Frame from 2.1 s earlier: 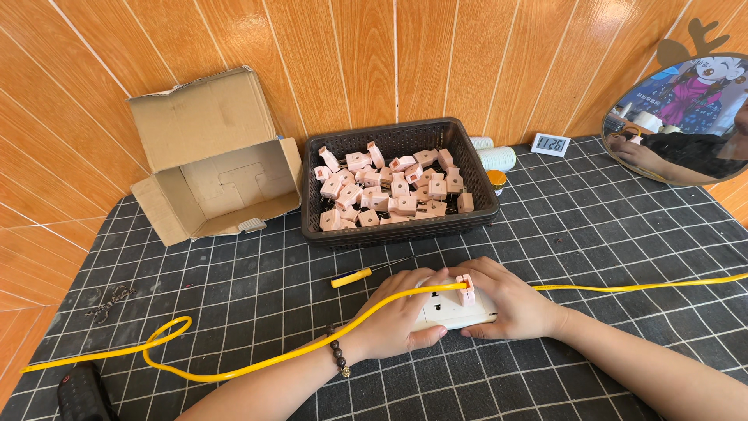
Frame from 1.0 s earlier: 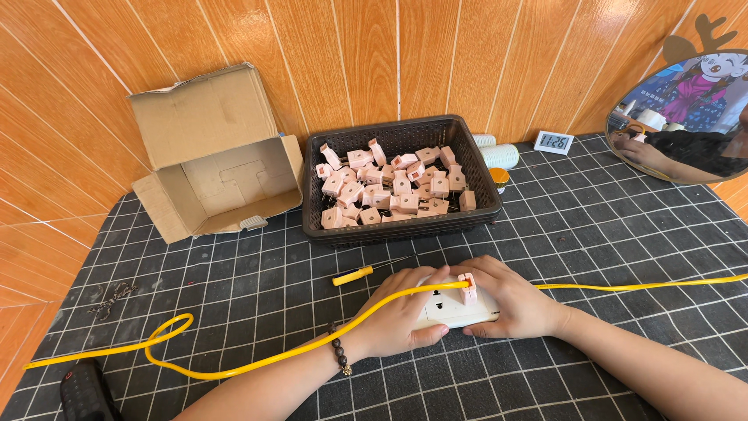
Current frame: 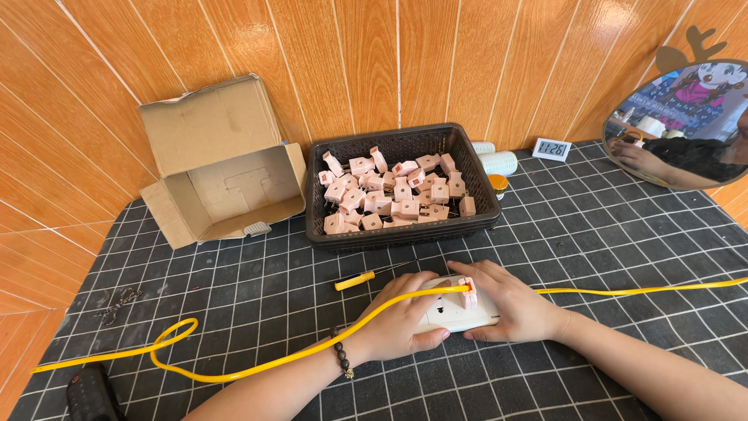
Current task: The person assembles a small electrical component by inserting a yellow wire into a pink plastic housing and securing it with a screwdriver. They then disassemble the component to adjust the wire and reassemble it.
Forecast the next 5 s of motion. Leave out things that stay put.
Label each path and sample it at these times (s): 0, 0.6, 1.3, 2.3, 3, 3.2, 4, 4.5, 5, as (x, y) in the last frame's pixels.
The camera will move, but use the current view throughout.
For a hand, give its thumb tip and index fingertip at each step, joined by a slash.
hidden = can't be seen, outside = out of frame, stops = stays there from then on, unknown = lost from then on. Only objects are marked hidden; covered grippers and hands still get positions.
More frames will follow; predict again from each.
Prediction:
round mirror with antlers: (683, 125) (683, 125) (668, 121) (666, 122) (665, 122) (678, 124) stops
right hand: (466, 339)/(452, 266) (671, 158)/(693, 128) (657, 172)/(661, 173) (651, 177)/(676, 184) (652, 178)/(711, 182) (657, 158)/(708, 167) (461, 324)/(461, 259) (461, 325)/(455, 263) (457, 343)/(459, 264)

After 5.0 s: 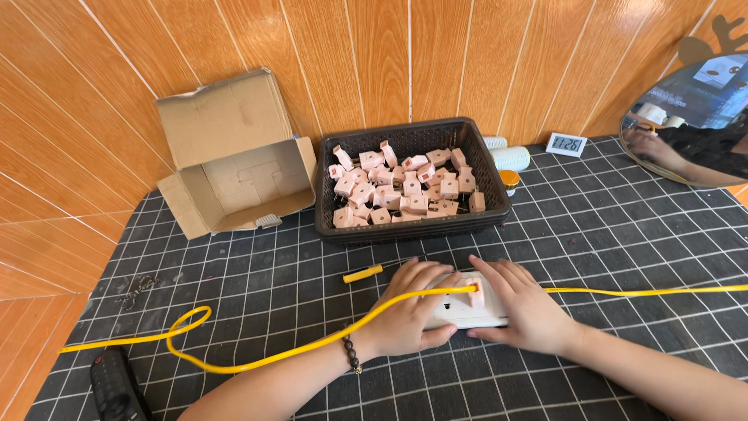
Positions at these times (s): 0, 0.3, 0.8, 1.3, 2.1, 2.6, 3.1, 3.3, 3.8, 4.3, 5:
white power socket: (467, 303) (470, 327) (622, 239) stops
yellow plug cable: (249, 366) (245, 387) (241, 379) (247, 371) (255, 360) (217, 349) (221, 354) (219, 355) (225, 359) (230, 363) (231, 364)
pink plug housing half: (473, 294) (468, 355) (454, 303) (463, 282) (470, 279) (474, 271) (471, 271) stops
pink plug housing half: (479, 294) (473, 356) (460, 306) (470, 284) (476, 283) (480, 274) (474, 275) stops
yellow-handled screwdriver: (370, 271) (370, 271) (370, 271) (370, 271) (370, 271) (373, 271) (389, 274) (396, 269) (418, 281) (418, 288) (417, 289)
left hand: (454, 328)/(461, 279) (473, 375)/(471, 346) (451, 322)/(462, 293) (426, 289)/(453, 283) (456, 364)/(462, 354) (349, 272)/(345, 275) (369, 288)/(386, 265) (381, 283)/(396, 264) (418, 290)/(420, 275) (421, 296)/(418, 285) (424, 294)/(416, 285)
right hand: (470, 339)/(474, 260) (467, 366)/(476, 301) (606, 256)/(681, 213) (483, 294)/(461, 288) (485, 265)/(464, 259) (479, 272)/(466, 251) (481, 266)/(458, 248) (481, 272)/(458, 250) (479, 281)/(458, 254) stops

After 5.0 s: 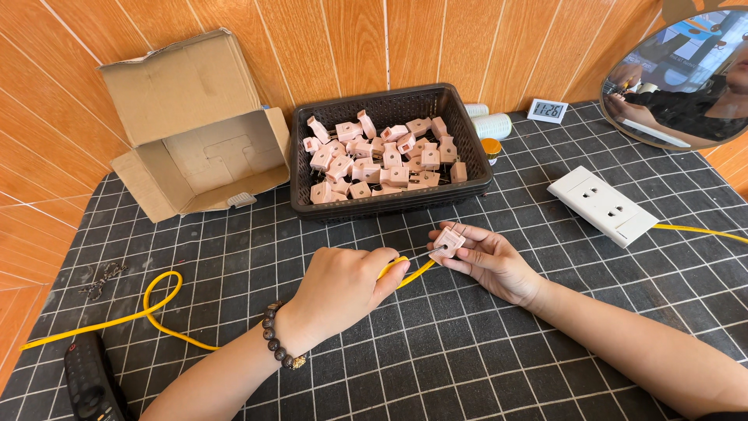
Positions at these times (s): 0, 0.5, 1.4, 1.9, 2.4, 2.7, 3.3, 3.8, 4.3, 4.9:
yellow plug cable: (210, 347) (206, 341) (198, 333) stops
yellow-handled screwdriver: (396, 263) (395, 251) (391, 241) stops
left hand: (403, 268)/(396, 259) (389, 259)/(398, 247) (384, 245)/(400, 224) (385, 233)/(391, 234) (388, 236)/(394, 234) (383, 234)/(386, 240) (384, 243)/(401, 227) (382, 234)/(390, 231) stops

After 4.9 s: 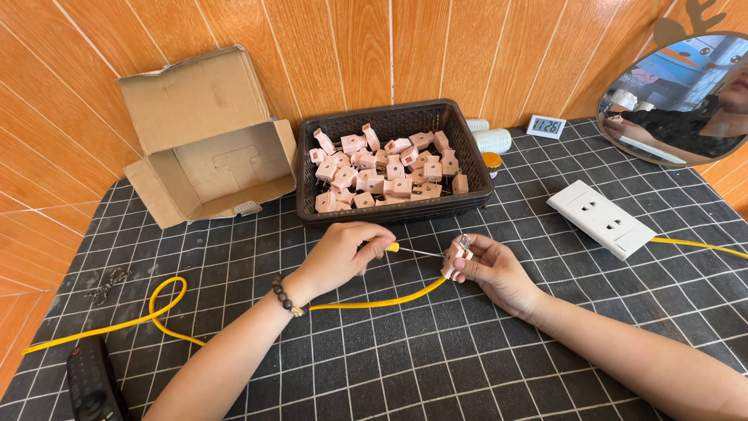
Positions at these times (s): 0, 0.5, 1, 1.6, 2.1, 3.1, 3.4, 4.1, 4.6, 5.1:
yellow plug cable: (200, 343) (200, 341) (204, 340) (206, 340) (199, 356) (199, 356) (199, 356) (235, 350) (244, 342) (205, 344)
pink plug housing half: (452, 257) (453, 255) (457, 250) (435, 236) stops
pink plug housing half: (463, 261) (464, 261) (466, 271) (466, 271) (524, 267) stops
yellow-handled screwdriver: (390, 247) (391, 251) (395, 257) (396, 254) (395, 248) (405, 256) (413, 262) (414, 297) (421, 310) (404, 272)
metal plug prong: hidden hidden (456, 266) (457, 259) (452, 281) (452, 281) (452, 281) (454, 251) (459, 269) (461, 277)
metal plug prong: hidden hidden hidden (460, 250) (445, 276) (445, 276) (445, 276) (446, 245) (456, 261) (454, 266)
left hand: (386, 239)/(393, 242) (386, 237)/(388, 251) (394, 242)/(395, 253) (390, 239)/(395, 248) (386, 232)/(395, 244) (399, 248)/(408, 248) (409, 266)/(422, 256) (428, 301)/(411, 296) (434, 311)/(410, 304) (406, 280)/(408, 266)
right hand: (451, 261)/(447, 245) (454, 257)/(451, 242) (458, 248)/(451, 237) (465, 243)/(460, 229) (470, 256)/(462, 236) (467, 256)/(464, 250) (471, 246)/(461, 241) (494, 265)/(495, 244) (473, 275)/(458, 262) (467, 269)/(456, 264)

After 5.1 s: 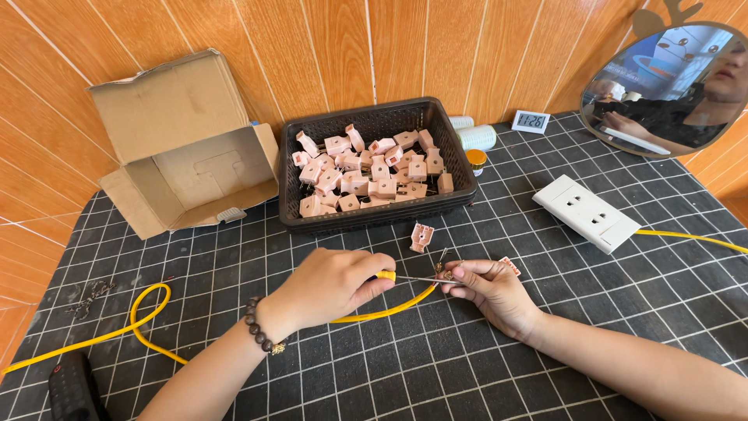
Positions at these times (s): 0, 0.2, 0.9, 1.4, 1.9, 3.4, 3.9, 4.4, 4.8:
yellow plug cable: (182, 360) (183, 359) (190, 364) (197, 365) (196, 365) (217, 363) (206, 363) (186, 362) (189, 363)
yellow-handled screwdriver: (387, 276) (386, 271) (392, 273) (390, 265) (385, 263) (409, 315) (405, 301) (381, 269) (382, 271)
metal plug prong: (446, 277) (447, 276) (444, 275) (442, 275) (442, 272) (423, 314) stops
metal plug prong: (441, 265) (441, 265) (446, 264) (448, 263) (448, 262) (453, 267) (453, 277) stops
left hand: (389, 284)/(391, 269) (387, 278)/(388, 267) (382, 283)/(398, 272) (390, 272)/(400, 263) (380, 263)/(379, 265) (406, 323)/(406, 311) (414, 317)/(413, 302) (382, 276)/(388, 264) (383, 277)/(388, 267)

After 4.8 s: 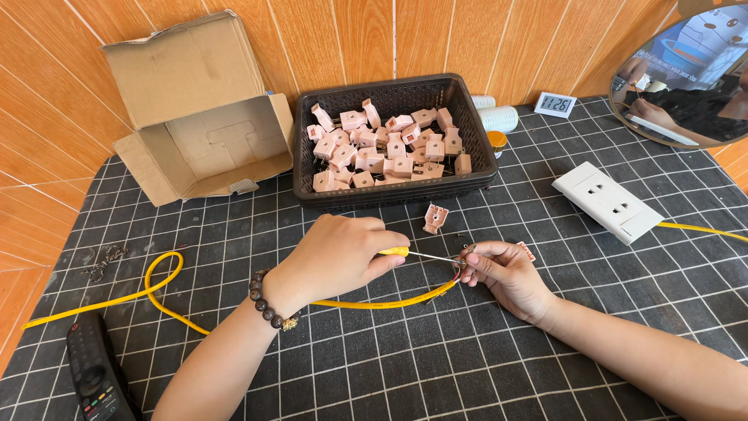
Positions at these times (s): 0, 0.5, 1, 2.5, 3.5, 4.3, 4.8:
yellow plug cable: (203, 331) (207, 334) (213, 334) (229, 334) stops
yellow-handled screwdriver: (397, 251) (402, 254) (409, 249) (419, 296) (404, 272) (443, 316) (439, 305)
metal plug prong: (437, 296) (437, 296) (437, 296) (437, 296) (437, 296) (459, 283) (458, 278)
metal plug prong: (462, 260) (462, 261) (462, 258) (465, 258) (470, 254) (464, 271) (462, 284)
left hand: (398, 257)/(404, 248) (398, 263)/(417, 246) (405, 257)/(417, 245) (420, 304)/(411, 293) (403, 283)/(394, 273) (463, 307)/(463, 298) (443, 285)/(462, 276)
right hand: (468, 256)/(460, 253) (466, 257)/(460, 255) (467, 255)/(462, 254) (474, 245)/(464, 249) (477, 241)/(466, 244) (466, 258)/(457, 254) (457, 276)/(454, 268)

